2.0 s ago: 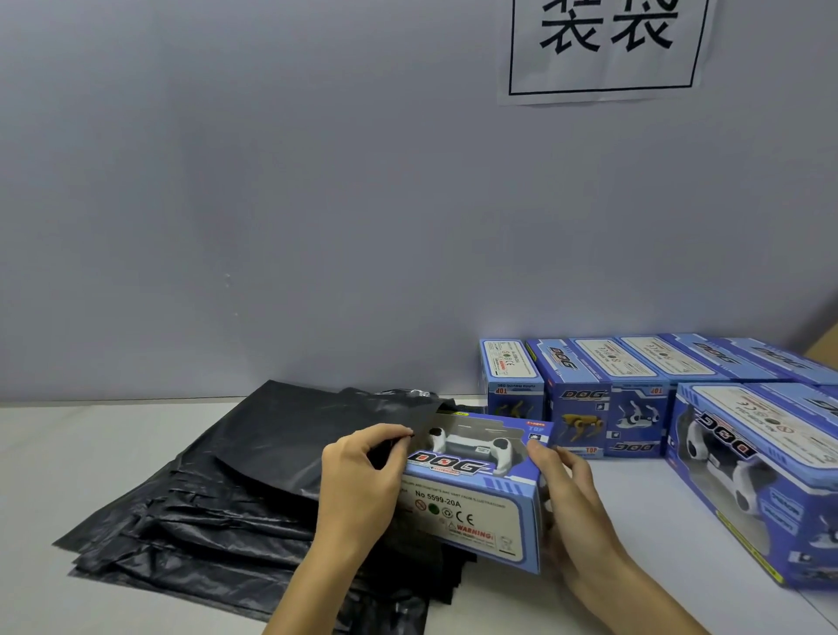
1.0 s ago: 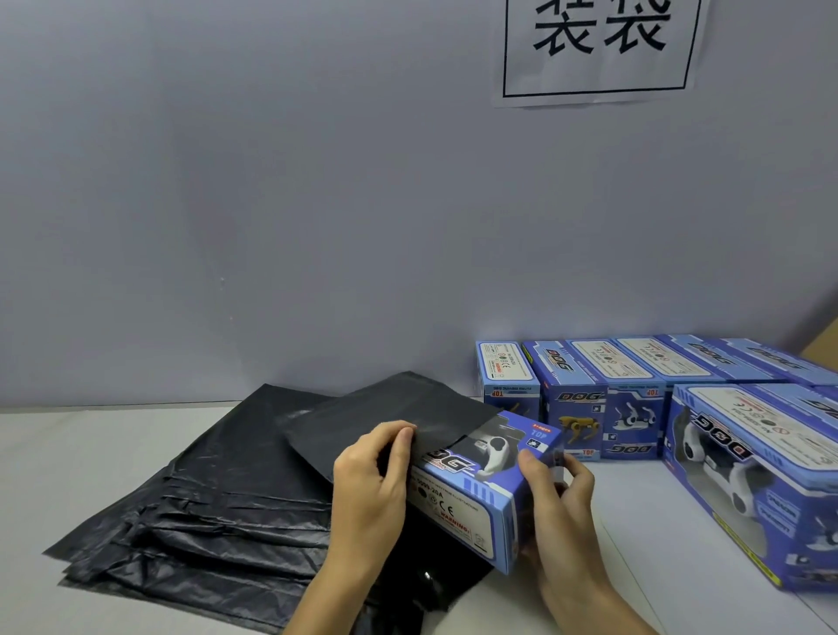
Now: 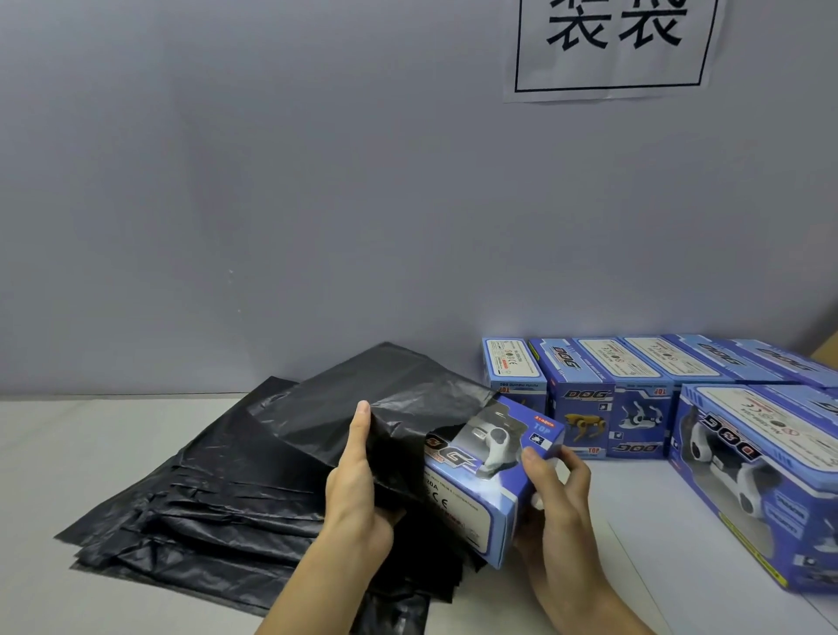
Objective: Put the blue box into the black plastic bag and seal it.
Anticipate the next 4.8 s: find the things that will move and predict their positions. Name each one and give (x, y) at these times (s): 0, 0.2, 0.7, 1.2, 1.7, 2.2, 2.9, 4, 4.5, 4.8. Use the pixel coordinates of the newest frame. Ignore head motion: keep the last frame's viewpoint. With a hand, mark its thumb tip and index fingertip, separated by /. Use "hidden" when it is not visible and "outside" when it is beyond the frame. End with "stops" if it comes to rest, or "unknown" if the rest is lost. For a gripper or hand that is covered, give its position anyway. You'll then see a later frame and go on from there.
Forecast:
blue toy dog box: (490, 477) (469, 476) (484, 493) (447, 508) hidden hidden hidden (428, 481) (428, 481) hidden
black plastic mailer bag: (373, 426) (361, 425) (428, 424) (440, 449) (464, 468) (460, 466) (436, 458) (438, 481) (441, 486) (432, 442)
left hand: (380, 400)/(397, 425) (380, 413)/(393, 427) (442, 434)/(449, 444) (427, 439)/(444, 460) (450, 463)/(463, 491) (431, 460)/(413, 507) (374, 479)/(370, 503) (347, 482)/(369, 491) (372, 530)/(376, 527) (334, 451)/(345, 437)
right hand: (520, 455)/(535, 440) (497, 453)/(514, 439) (490, 453)/(526, 454) (456, 500)/(445, 512) (445, 531)/(453, 527) (434, 525)/(450, 533) (397, 509)/(409, 510) (596, 530)/(540, 514) (561, 535)/(536, 545) (554, 493)/(548, 482)

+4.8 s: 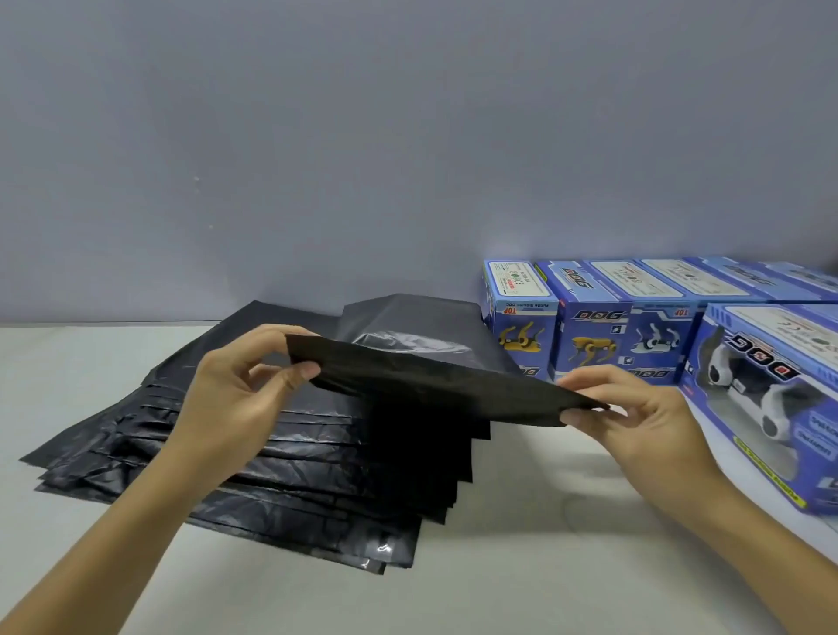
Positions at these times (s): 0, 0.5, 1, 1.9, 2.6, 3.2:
black plastic mailer bag: (426, 360) (434, 369) (431, 391) (431, 396) stops
left hand: (313, 369)/(325, 353) (319, 351)/(338, 350) (362, 414)/(371, 400) (343, 376)/(341, 420) (354, 401)/(368, 393) (358, 394)/(363, 418)
right hand: (560, 416)/(556, 403) (564, 391)/(557, 390) (548, 409)/(532, 400) (535, 407)/(524, 423) (504, 441)/(504, 425) (498, 403)/(488, 414)

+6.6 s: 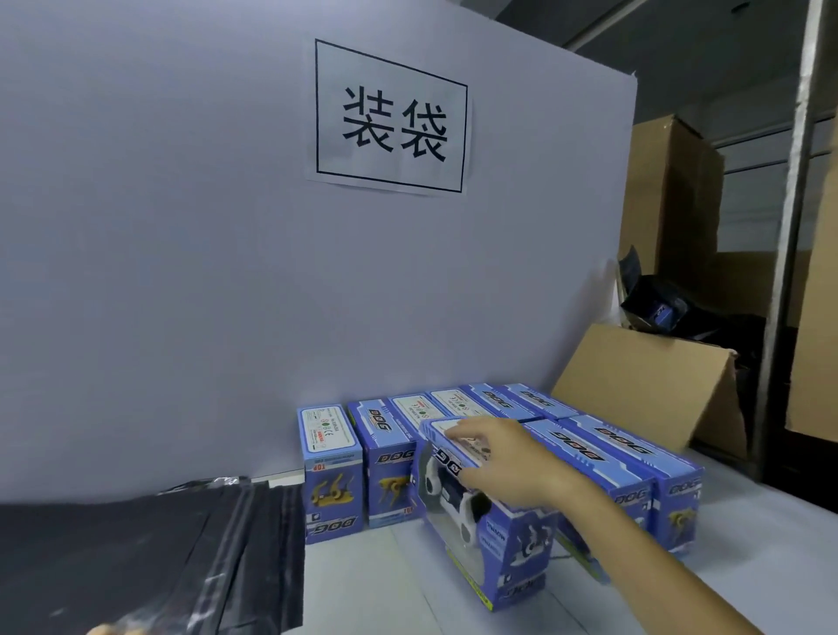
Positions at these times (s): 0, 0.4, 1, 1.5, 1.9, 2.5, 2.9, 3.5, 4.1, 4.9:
blue toy dog box: hidden hidden (280, 607) (210, 580) (323, 528) (362, 511) (348, 523) (340, 545) outside (326, 594)
black plastic mailer bag: (131, 563) (131, 563) (131, 563) (131, 563) (131, 563) outside outside outside outside outside

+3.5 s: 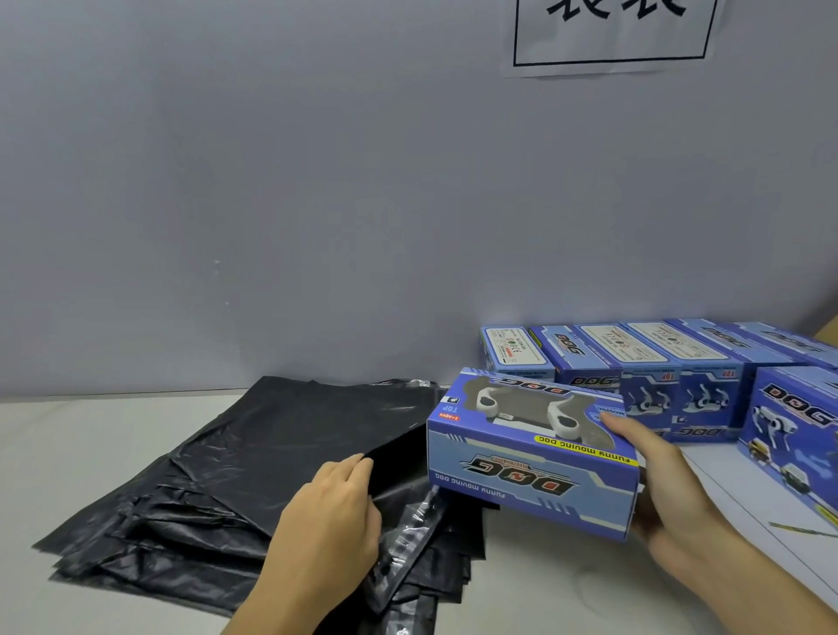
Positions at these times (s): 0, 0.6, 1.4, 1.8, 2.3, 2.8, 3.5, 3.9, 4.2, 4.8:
blue toy dog box: (534, 452) (520, 527) (525, 489) (512, 472) (486, 483) (479, 489) (461, 486) (459, 489) (451, 498) (457, 502)
black plastic mailer bag: (321, 465) (330, 464) (348, 458) (343, 455) (328, 464) (333, 453) (301, 465) (294, 468) (293, 468) (322, 465)
left hand: (372, 489)/(378, 458) (402, 502)/(397, 437) (387, 520)/(417, 427) (390, 525)/(420, 420) (371, 512)/(411, 422) (364, 500)/(433, 437) (352, 444)/(359, 388) (382, 453)/(383, 405) (357, 450)/(382, 420) (363, 459)/(396, 428)
right hand: (601, 409)/(582, 419) (563, 456)/(543, 491) (578, 429)/(558, 460) (574, 420)/(573, 419) (540, 437)/(552, 428) (531, 443)/(546, 440) (522, 468)/(536, 440) (517, 465)/(533, 440) (515, 454)/(533, 442) (487, 482)/(522, 459)

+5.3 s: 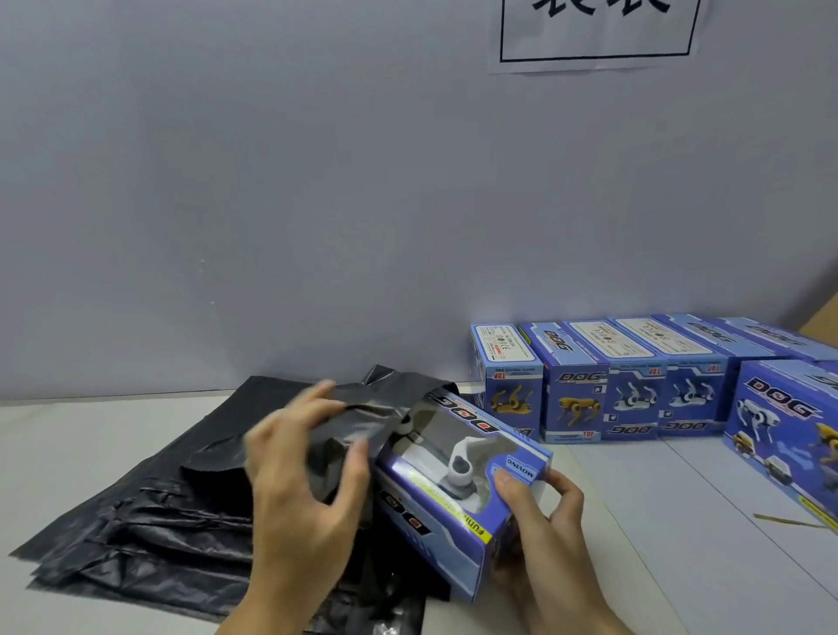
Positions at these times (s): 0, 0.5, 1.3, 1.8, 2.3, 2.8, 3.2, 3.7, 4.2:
blue toy dog box: (458, 487) (456, 486) (433, 474) (440, 465) (414, 482) (406, 470) (381, 518) (377, 531) (400, 536)
black plastic mailer bag: (321, 445) (323, 444) (305, 444) (322, 447) (314, 439) (320, 425) (365, 427) (368, 436) (362, 433)
left hand: (366, 441)/(346, 402) (346, 429)/(366, 436) (344, 432)/(362, 441) (365, 437)/(396, 451) (325, 420)/(354, 425) (346, 428)/(376, 436) (346, 433)/(367, 448) (326, 438)/(270, 413) (419, 581)/(416, 438)
right hand: (487, 473)/(524, 466) (489, 486)/(515, 460) (465, 450)/(492, 427) (455, 441)/(492, 420) (425, 469)/(462, 444) (486, 432)/(474, 438) (460, 460)/(464, 428) (474, 480)/(471, 503) (476, 478)/(468, 495)

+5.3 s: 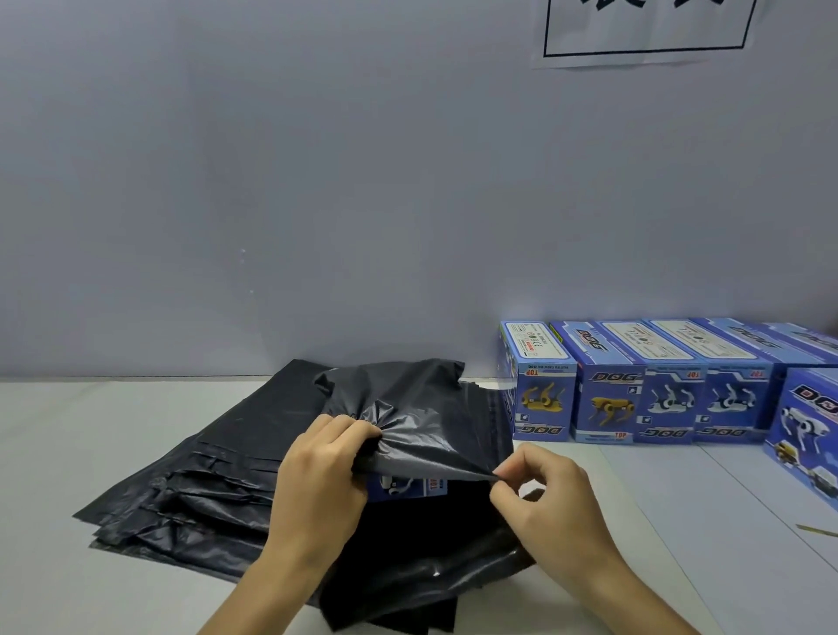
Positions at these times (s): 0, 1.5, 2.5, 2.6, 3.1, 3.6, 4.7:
black plastic mailer bag: (412, 471) (429, 470) (409, 429) (408, 427) (416, 443) (420, 462) (420, 461)
left hand: (340, 485)/(373, 446) (329, 429)/(360, 404) (321, 491)/(295, 503) (310, 472)/(299, 491) (306, 456)/(325, 479) (322, 451)/(331, 480) (370, 487)/(392, 476)
right hand: (491, 486)/(491, 491) (536, 450)/(531, 459) (525, 490)/(522, 483) (527, 476)/(526, 472) (525, 452)/(512, 444) (521, 451)/(511, 457) (511, 484)/(480, 460)

